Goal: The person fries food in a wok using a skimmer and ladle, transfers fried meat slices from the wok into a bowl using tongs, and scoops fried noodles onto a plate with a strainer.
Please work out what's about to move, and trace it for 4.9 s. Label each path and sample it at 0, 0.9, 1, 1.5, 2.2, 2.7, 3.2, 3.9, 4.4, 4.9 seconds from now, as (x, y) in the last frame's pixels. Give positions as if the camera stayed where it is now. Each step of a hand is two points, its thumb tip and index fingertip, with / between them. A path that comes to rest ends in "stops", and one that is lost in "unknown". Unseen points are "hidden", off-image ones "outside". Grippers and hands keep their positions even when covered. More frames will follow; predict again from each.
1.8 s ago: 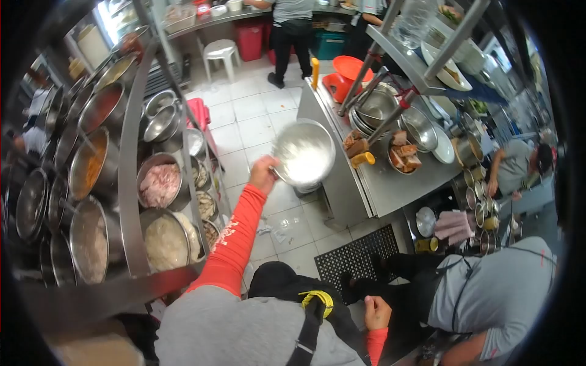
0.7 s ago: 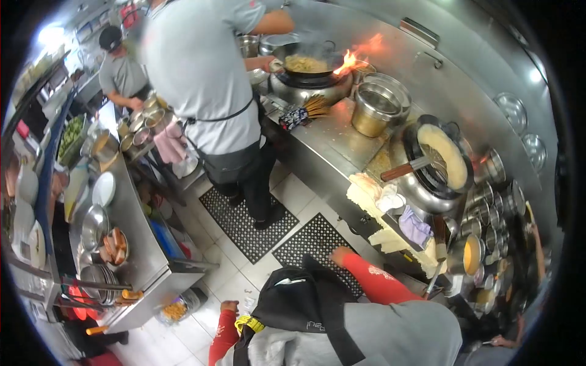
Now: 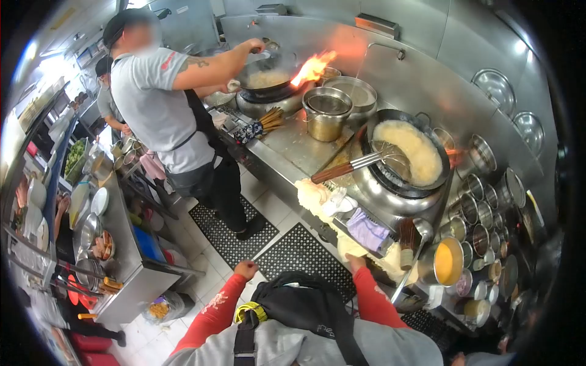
bowl of pork belly pieces: (103, 246) (103, 246) (103, 246) (103, 246) (103, 246) (103, 246) (103, 246) (102, 247) (108, 248) (116, 253)
pale yellow cloth: (352, 247) (338, 250) (340, 250) (349, 248) stops
left hand: (257, 267)/(255, 267) (304, 260)/(304, 258) (272, 269)/(271, 268) (232, 305)/(230, 307) (206, 296)/(205, 298) (210, 300)/(210, 301) (210, 297)/(208, 299) (117, 249)/(111, 246) (118, 255)/(115, 256) (125, 260)/(120, 258)
right hand: (346, 255)/(348, 255) (336, 253)/(333, 256) (336, 259)/(334, 264) (336, 286)/(344, 291) (319, 291)/(323, 291) (303, 285)/(309, 289) (311, 307)/(314, 303) (323, 294)/(327, 293) (317, 296)/(321, 296) (309, 286)/(316, 289)

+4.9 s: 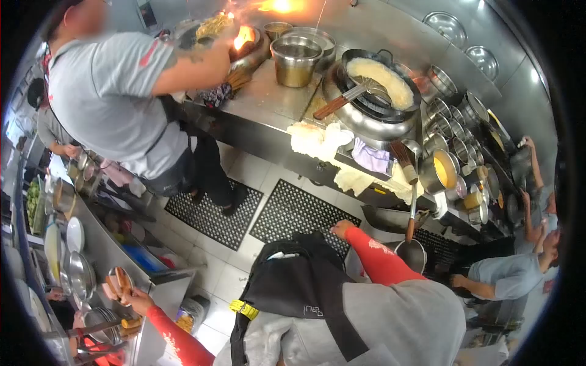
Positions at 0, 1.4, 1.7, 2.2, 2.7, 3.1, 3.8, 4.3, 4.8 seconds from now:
left hand: (133, 287)/(126, 289) (269, 243)/(265, 245) (264, 233)/(261, 237) (275, 198)/(273, 202) (293, 220)/(288, 219) (314, 209)/(309, 210) (354, 171)/(351, 175) (341, 188)/(339, 192) (312, 218)/(307, 220)
right hand: (330, 229)/(336, 230) (363, 231)/(364, 234) (367, 232)/(368, 241) (374, 231)/(372, 235) (379, 245)/(380, 244) (376, 250)/(376, 252) (401, 256)/(404, 259) (398, 248)/(401, 253) (396, 244)/(400, 248)

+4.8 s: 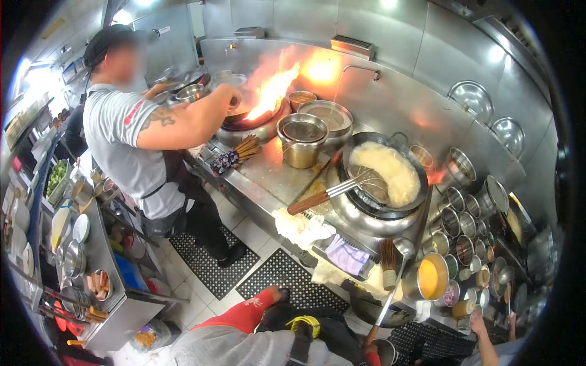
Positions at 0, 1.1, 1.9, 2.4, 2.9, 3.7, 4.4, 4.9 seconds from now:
left hand: (281, 297)/(276, 297) (237, 319)/(235, 320) (251, 308)/(249, 309) (256, 305)/(252, 308) (253, 307)/(252, 307) (262, 302)/(259, 304) (312, 252)/(314, 245) (311, 203)/(331, 186)
right hand: (359, 342)/(363, 347) (356, 319)/(362, 319) (365, 344)/(370, 343) (362, 349)/(366, 348) (363, 351)/(366, 349) (362, 353)/(367, 350) (388, 325)/(383, 327) (373, 322)/(384, 317)

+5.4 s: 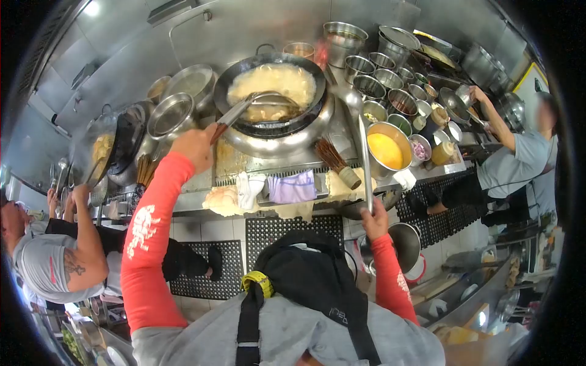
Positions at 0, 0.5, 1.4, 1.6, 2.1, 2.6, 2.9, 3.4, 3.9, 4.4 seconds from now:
wire skimmer with wooden handle: (243, 106) (241, 89) (262, 109) (258, 107) (244, 108) (246, 106) (207, 149) (218, 186) stops
long steel ladle: (363, 145) (329, 125) (305, 103) (313, 78) (316, 81) (276, 107) (271, 115) (259, 164) (250, 292) outside
portion of golden fried meat slices: hidden hidden (283, 93) (276, 89) (254, 85) (245, 74) (210, 84) (192, 169) (204, 333) outside
left hand: (204, 150)/(211, 130) (211, 120)/(214, 122) (247, 125)/(256, 124) (237, 127)/(246, 124) (222, 137)/(233, 131) (232, 146)/(238, 139) (202, 211)/(206, 195) (223, 224)/(225, 216) (263, 291)/(265, 282) outside
right hand: (365, 211)/(371, 196) (339, 204)/(345, 177) (321, 163)/(326, 137) (332, 149)/(337, 121) (330, 142)/(333, 117) (291, 138)/(289, 122) (316, 150)/(293, 133) (353, 204)/(322, 185) (319, 280)/(286, 279) outside

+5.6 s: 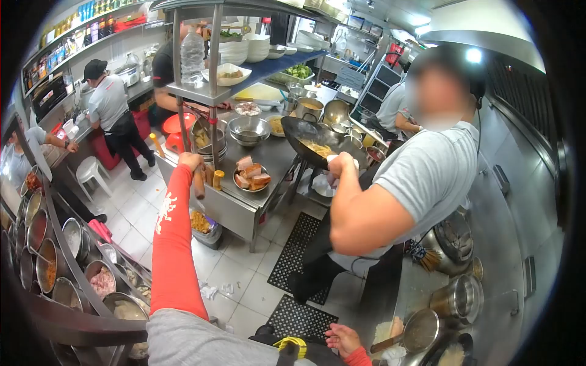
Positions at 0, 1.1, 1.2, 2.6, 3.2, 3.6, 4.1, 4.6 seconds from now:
wire skimmer with wooden handle: (407, 337) (407, 337) (407, 337) (412, 336) (466, 337) (451, 358) (456, 356) (455, 352)
long steel ladle: (199, 165) (319, 363) outside outside outside outside outside outside
left hand: (200, 162)/(198, 162) (314, 359)/(315, 364) outside (387, 344)/(388, 342) (451, 348)/(453, 347) outside outside/(446, 365) (447, 362)/(445, 362)
right hand: (336, 329)/(332, 326) outside outside outside outside outside outside outside

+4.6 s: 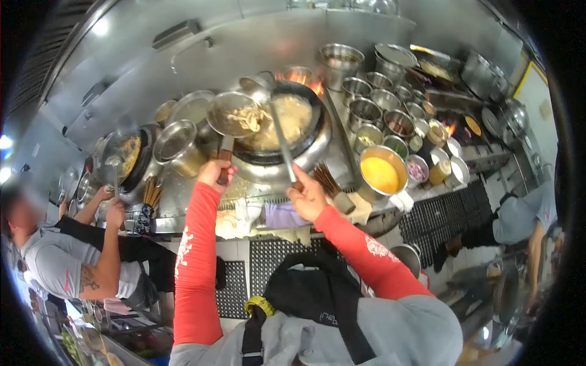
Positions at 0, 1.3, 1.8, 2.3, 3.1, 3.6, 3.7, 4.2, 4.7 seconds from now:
wire skimmer with wooden handle: (229, 134) (252, 141) (235, 133) (216, 121) (237, 100) (260, 111) (254, 111) (227, 114) (249, 128)
long steel ladle: (277, 124) (315, 125) (282, 146) (330, 142) (354, 192) (354, 194) (354, 194) (348, 188) (353, 198)
left hand: (228, 161)/(230, 161) (237, 156)/(242, 159) (230, 161)/(231, 159) (212, 170)/(211, 155) (233, 132)/(231, 128) (235, 157)/(238, 133) (229, 159)/(231, 136) (222, 157)/(218, 139) (232, 177)/(233, 154)
right hand: (292, 191)/(294, 167) (315, 185)/(323, 163) (310, 204)/(308, 178) (345, 223)/(350, 200) (368, 254)/(372, 236) (369, 252)/(370, 235) (369, 251)/(370, 236) (354, 232)/(355, 222) (330, 243)/(330, 233)

